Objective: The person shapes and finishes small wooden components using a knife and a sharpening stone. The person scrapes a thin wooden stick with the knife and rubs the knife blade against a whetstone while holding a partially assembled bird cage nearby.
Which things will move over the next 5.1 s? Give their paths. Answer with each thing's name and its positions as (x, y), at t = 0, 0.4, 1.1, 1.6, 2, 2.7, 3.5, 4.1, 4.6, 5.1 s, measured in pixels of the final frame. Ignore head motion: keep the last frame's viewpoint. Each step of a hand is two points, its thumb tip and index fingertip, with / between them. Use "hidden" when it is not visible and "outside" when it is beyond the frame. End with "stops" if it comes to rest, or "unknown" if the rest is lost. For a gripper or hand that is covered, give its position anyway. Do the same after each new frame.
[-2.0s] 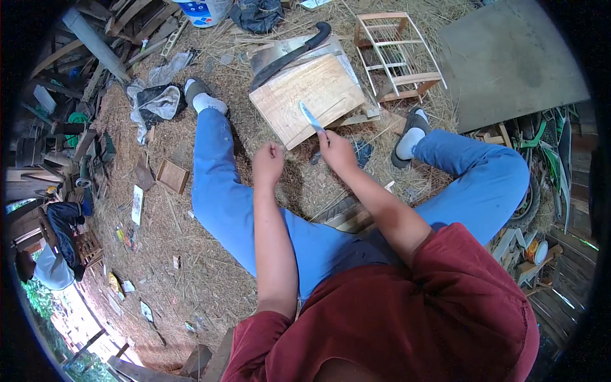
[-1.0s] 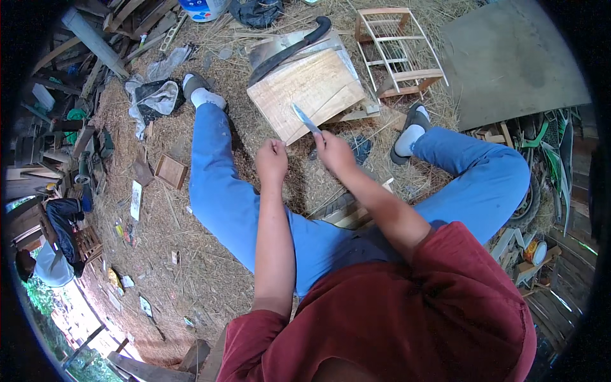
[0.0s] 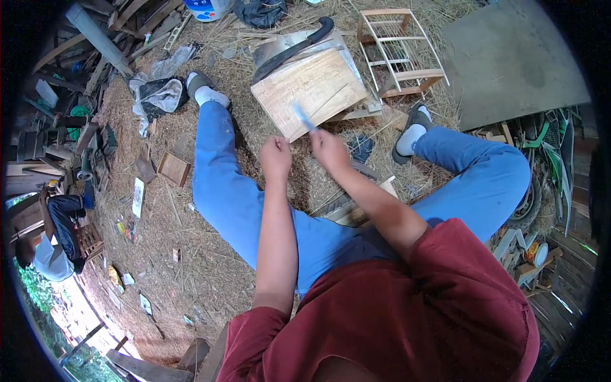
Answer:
small knife with black handle: (309, 125) (296, 138) (328, 112) (332, 109) (312, 123) (346, 103) (314, 125) (335, 107) (332, 110) (320, 119)
right hand: (307, 138)/(311, 146) (304, 140)/(307, 146) (330, 118)/(332, 125) (335, 112)/(340, 121) (318, 126)/(325, 133) (342, 112)/(343, 119) (316, 136)/(319, 142) (338, 112)/(340, 120) (334, 116)/(338, 125) (321, 128)/(325, 137)

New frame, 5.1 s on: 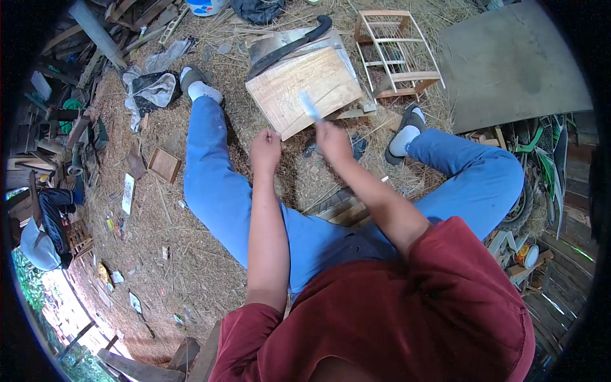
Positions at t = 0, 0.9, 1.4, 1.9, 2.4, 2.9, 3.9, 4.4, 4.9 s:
small knife with black handle: (315, 117) (307, 121) (340, 98) (332, 104) (293, 140) (308, 121) (309, 124) (308, 122) (290, 138)
right hand: (316, 125)/(319, 135) (306, 130)/(310, 138) (341, 105)/(344, 113) (328, 113)/(331, 121) (302, 140)/(308, 147) (308, 132)/(312, 140) (312, 131)/(318, 138) (307, 132)/(310, 140) (300, 141)/(306, 147)

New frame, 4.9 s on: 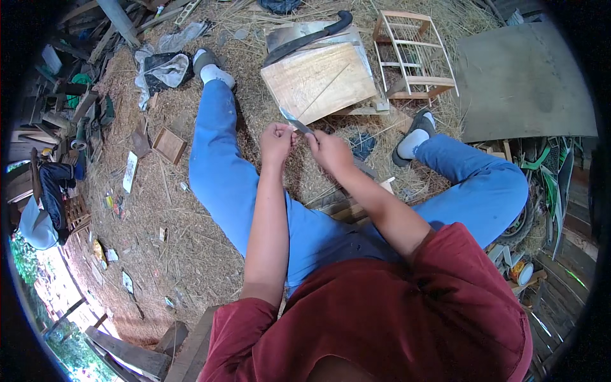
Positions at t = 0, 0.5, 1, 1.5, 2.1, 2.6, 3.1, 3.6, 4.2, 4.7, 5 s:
small knife with black handle: (303, 128) (306, 126) (315, 118) (303, 125) (303, 126) (303, 125) (315, 114) (311, 119) (299, 126) (306, 118) (300, 126)

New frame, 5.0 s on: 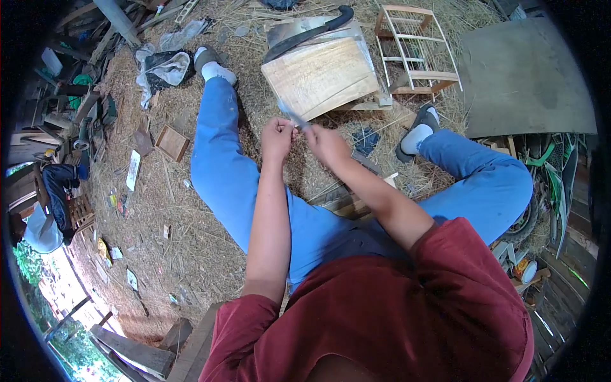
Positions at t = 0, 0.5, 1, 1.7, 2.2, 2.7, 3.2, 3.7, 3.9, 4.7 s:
small knife with black handle: (301, 122) (342, 89) (347, 90) (332, 101) (327, 102) (331, 104) (331, 94) (313, 123) stops
thin wooden stick: (326, 98) (317, 105) (314, 106) (307, 113) (305, 116) (288, 115) (277, 133) (267, 144) stops
left hand: (292, 122)/(291, 124) (285, 119)/(284, 119) (284, 114)/(283, 114) (281, 100)/(282, 100) (291, 98)/(298, 101) (289, 111)/(287, 110) (295, 113)/(293, 111) (284, 122)/(282, 122) stops
right hand: (308, 128)/(311, 134) (337, 99)/(347, 95) (343, 100)/(349, 94) (329, 117)/(333, 116) (321, 118)/(324, 117) (335, 110)/(339, 115) (333, 106)/(342, 108) (317, 132)/(327, 136) (319, 129)/(329, 134) (322, 127)/(331, 134)

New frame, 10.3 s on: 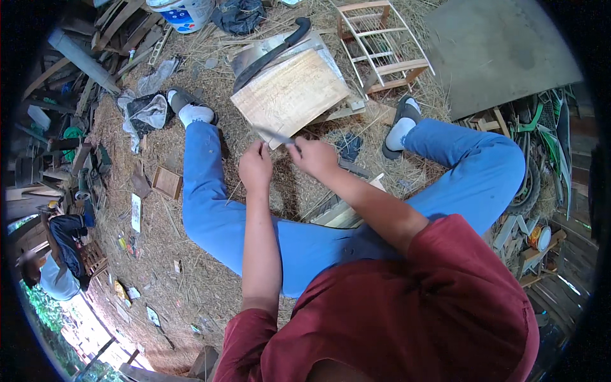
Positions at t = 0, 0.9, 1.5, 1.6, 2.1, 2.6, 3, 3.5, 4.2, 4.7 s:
small knife with black handle: (284, 139) (285, 139) (287, 135) (290, 134) (310, 112) (316, 102) (321, 94) (334, 88) (299, 123) (287, 142)
thin wooden stick: (252, 165) (252, 165) (252, 166) (254, 164) (250, 134) (239, 122) (251, 119) (277, 121) (294, 125) (293, 122)
left hand: (266, 144)/(262, 143) (265, 144)/(262, 145) (266, 145)/(263, 145) (266, 145)/(263, 145) (249, 130)/(254, 130) (225, 122)/(224, 118) (223, 125)/(222, 122) (267, 126)/(261, 116) (263, 153)/(261, 155) (268, 149)/(267, 148)
right hand: (291, 146)/(303, 149) (293, 142)/(305, 146) (295, 140)/(306, 144) (295, 141)/(306, 144) (311, 119)/(313, 130) (313, 108)/(313, 124) (312, 109)/(315, 118) (327, 101)/(329, 109) (305, 128)/(316, 135) (292, 148)/(305, 150)

